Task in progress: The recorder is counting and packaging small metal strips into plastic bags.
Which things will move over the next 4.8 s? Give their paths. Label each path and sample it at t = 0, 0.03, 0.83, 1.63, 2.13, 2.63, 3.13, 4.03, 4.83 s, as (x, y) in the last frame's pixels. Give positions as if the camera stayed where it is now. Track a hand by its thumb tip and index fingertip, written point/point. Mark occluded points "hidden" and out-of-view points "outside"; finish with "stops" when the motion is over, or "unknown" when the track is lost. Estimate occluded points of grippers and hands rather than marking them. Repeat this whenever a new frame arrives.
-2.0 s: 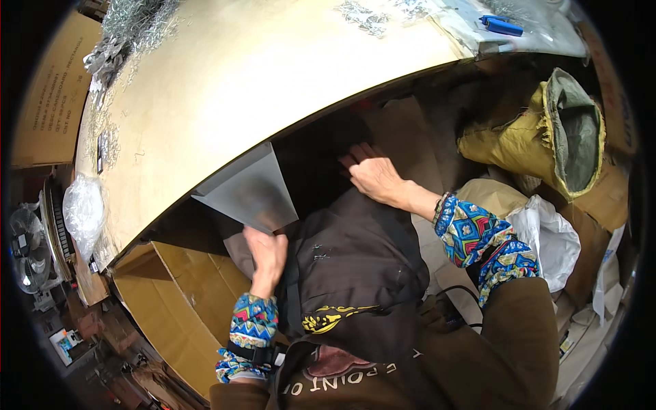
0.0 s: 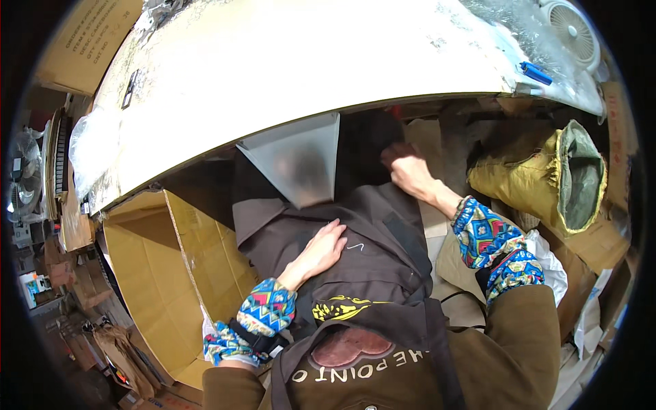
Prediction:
small clear plastic bag with black label: (130, 89) (130, 89) (130, 89) (130, 89) (104, 86) (91, 123) (82, 114) stops
crumpled gray cloth: (159, 10) (159, 10) (159, 10) (159, 10) (159, 10) (159, 10) (159, 10) (152, 22) (140, 20)
left hand: (343, 243)/(341, 225) (344, 239)/(342, 222) (336, 198)/(337, 200) (137, 48)/(135, 51) (110, 87)/(116, 89) (101, 130)/(92, 129) (195, 71)/(187, 57) (141, 25)/(145, 21) (134, 24)/(137, 14)
right hand: (388, 163)/(387, 153) (391, 160)/(390, 150) (402, 162)/(402, 153) (282, 50)/(268, 37) (267, 63)/(248, 56) (270, 40)/(255, 31) outside outside outside

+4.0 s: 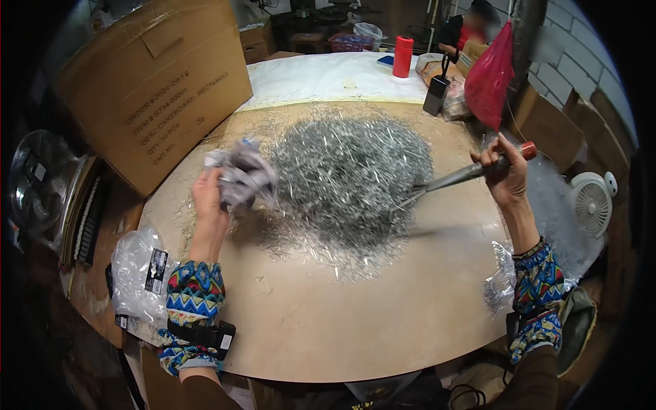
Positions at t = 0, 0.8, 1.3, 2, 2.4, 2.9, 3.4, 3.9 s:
crumpled gray cloth: (242, 175) (233, 172) (275, 206) (263, 232) (203, 69) (288, 6) outside hidden
metal fork tool with red-tipped handle: (466, 173) (477, 179) (482, 173) (487, 154) (545, 116) (489, 172) (533, 168) (555, 93)
tangled pile of small metal strips: (348, 182) (349, 191) (352, 190) (341, 197) (339, 113) (304, 158) (343, 46) (273, 40)
left hand: (228, 169)/(233, 166) (224, 173)/(227, 155) (282, 203)/(283, 185) (266, 222)/(258, 204) (212, 63)/(192, 47) (282, 13)/outside unknown
right hand: (503, 133)/(498, 143) (495, 139)/(494, 147) (499, 121)/(494, 135) (442, 105)/(445, 126) (592, 66)/(586, 91) (474, 74)/(475, 100) (546, 100)/(544, 121) (547, 45)/(538, 69)

